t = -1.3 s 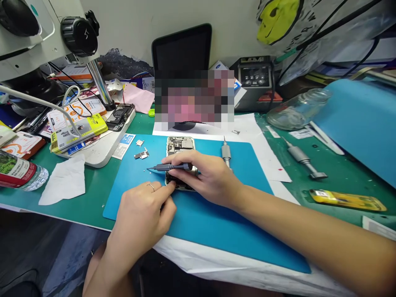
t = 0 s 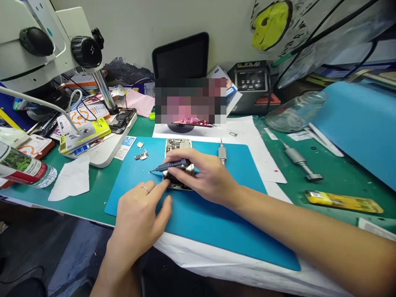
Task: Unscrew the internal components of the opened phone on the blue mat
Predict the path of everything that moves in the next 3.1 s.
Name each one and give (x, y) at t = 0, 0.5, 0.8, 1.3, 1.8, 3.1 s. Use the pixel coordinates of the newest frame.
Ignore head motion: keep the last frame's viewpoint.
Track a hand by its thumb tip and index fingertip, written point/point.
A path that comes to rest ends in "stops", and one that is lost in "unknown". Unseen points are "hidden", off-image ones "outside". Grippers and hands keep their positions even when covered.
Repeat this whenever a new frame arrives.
dark gray precision screwdriver: (171, 166) (166, 161) (182, 154) (179, 153) (171, 156) (170, 154)
left hand: (166, 194)/(169, 182) (152, 188)/(154, 192) (155, 180)/(155, 169) (156, 186)/(157, 174) (159, 190)/(162, 181) (157, 190)/(163, 184)
right hand: (169, 170)/(165, 158) (172, 166)/(170, 151) (181, 158)/(183, 142) (176, 166)/(177, 148) (177, 168)/(176, 155) (178, 161)/(180, 153)

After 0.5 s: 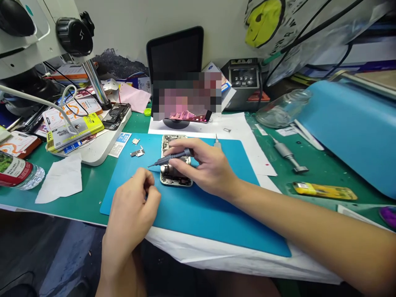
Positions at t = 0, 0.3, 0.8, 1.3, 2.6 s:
dark gray precision screwdriver: (171, 158) (181, 153) (176, 162) (178, 165) (181, 162)
left hand: (150, 186)/(152, 191) (153, 179)/(153, 167) (155, 184)/(155, 172) (157, 188)/(160, 180) (156, 189)/(162, 182)
right hand: (171, 163)/(169, 148) (180, 155)/(182, 139) (175, 163)/(176, 145) (176, 165)/(176, 152) (178, 159)/(179, 150)

